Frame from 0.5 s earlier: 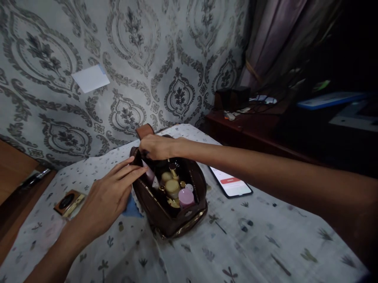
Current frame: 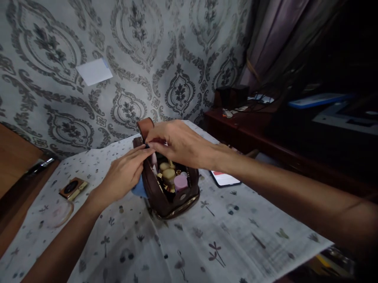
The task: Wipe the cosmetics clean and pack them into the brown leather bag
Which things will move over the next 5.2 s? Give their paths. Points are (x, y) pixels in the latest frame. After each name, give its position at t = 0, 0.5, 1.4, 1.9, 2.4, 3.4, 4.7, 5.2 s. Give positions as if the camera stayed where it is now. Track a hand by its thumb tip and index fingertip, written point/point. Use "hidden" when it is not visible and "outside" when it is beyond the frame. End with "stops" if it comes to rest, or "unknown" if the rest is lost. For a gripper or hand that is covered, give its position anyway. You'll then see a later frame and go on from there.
blue cleaning cloth: (139, 189) (139, 189) (139, 189) (139, 189) (79, 189) (87, 203) (99, 222) (114, 242)
round pale pink compact: (58, 214) (58, 214) (58, 214) (58, 214) hidden hidden (114, 227) (118, 224)
left hand: (140, 162)/(153, 151) (128, 178)/(144, 166) (127, 180)/(143, 169) (133, 183)/(146, 167) (71, 178)/(71, 175) (74, 197)/(77, 194) (82, 215)/(91, 209) (103, 223)/(112, 222)
right hand: (153, 142)/(151, 150) (160, 179)/(163, 185) (185, 188)/(179, 188) unknown

